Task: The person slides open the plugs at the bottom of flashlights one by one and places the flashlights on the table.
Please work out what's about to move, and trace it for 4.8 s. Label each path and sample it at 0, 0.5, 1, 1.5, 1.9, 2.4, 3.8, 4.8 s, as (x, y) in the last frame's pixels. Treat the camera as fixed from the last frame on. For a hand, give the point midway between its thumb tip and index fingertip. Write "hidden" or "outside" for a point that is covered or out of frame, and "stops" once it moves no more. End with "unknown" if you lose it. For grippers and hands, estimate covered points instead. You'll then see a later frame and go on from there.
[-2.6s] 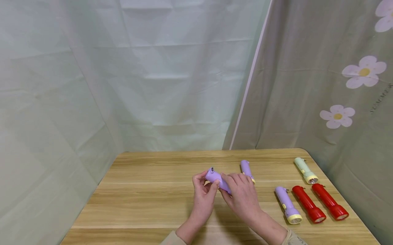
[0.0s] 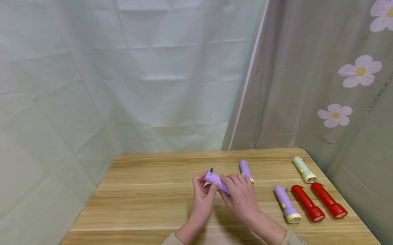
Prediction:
purple flashlight: (221, 183) (221, 183) (221, 184) (222, 183) (221, 184) (221, 184) (225, 180) (245, 174)
right hand: (214, 184) (214, 184) (214, 185) (214, 184) (214, 184) (214, 185) (219, 181) (238, 173)

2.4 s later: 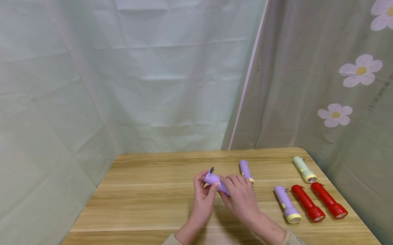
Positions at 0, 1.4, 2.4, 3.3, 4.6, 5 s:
purple flashlight: (221, 184) (225, 180) (245, 174) (280, 164) (285, 168) (286, 169)
left hand: (205, 178) (204, 175) (202, 186) (190, 197) (197, 203) (201, 202)
right hand: (213, 185) (218, 181) (237, 173) (272, 165) (278, 171) (279, 172)

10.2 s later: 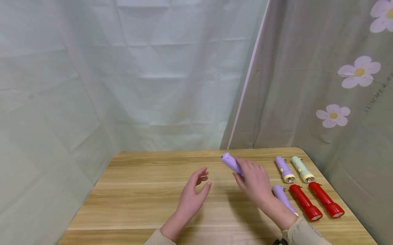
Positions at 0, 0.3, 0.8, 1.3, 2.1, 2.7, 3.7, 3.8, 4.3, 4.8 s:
purple flashlight: (236, 168) (233, 170) (226, 175) (219, 176) (216, 176) stops
right hand: (229, 167) (226, 170) (218, 174) (212, 175) (209, 176) stops

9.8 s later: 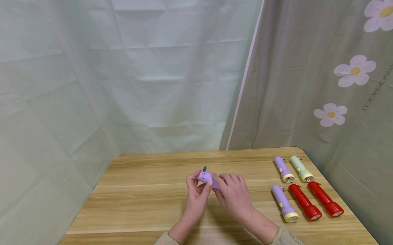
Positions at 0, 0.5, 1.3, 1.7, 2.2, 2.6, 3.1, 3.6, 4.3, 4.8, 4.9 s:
purple flashlight: (214, 182) (213, 182) (213, 182) (213, 182) (213, 182) (213, 182) (214, 182) (218, 181) (233, 173) (244, 171) (247, 170)
left hand: (199, 178) (199, 179) (199, 179) (199, 179) (199, 178) (199, 177) (201, 176) (202, 174) (200, 182) (194, 189) unknown
right hand: (206, 182) (206, 182) (206, 182) (206, 182) (206, 182) (206, 182) (208, 182) (211, 180) (225, 173) (235, 170) (237, 169)

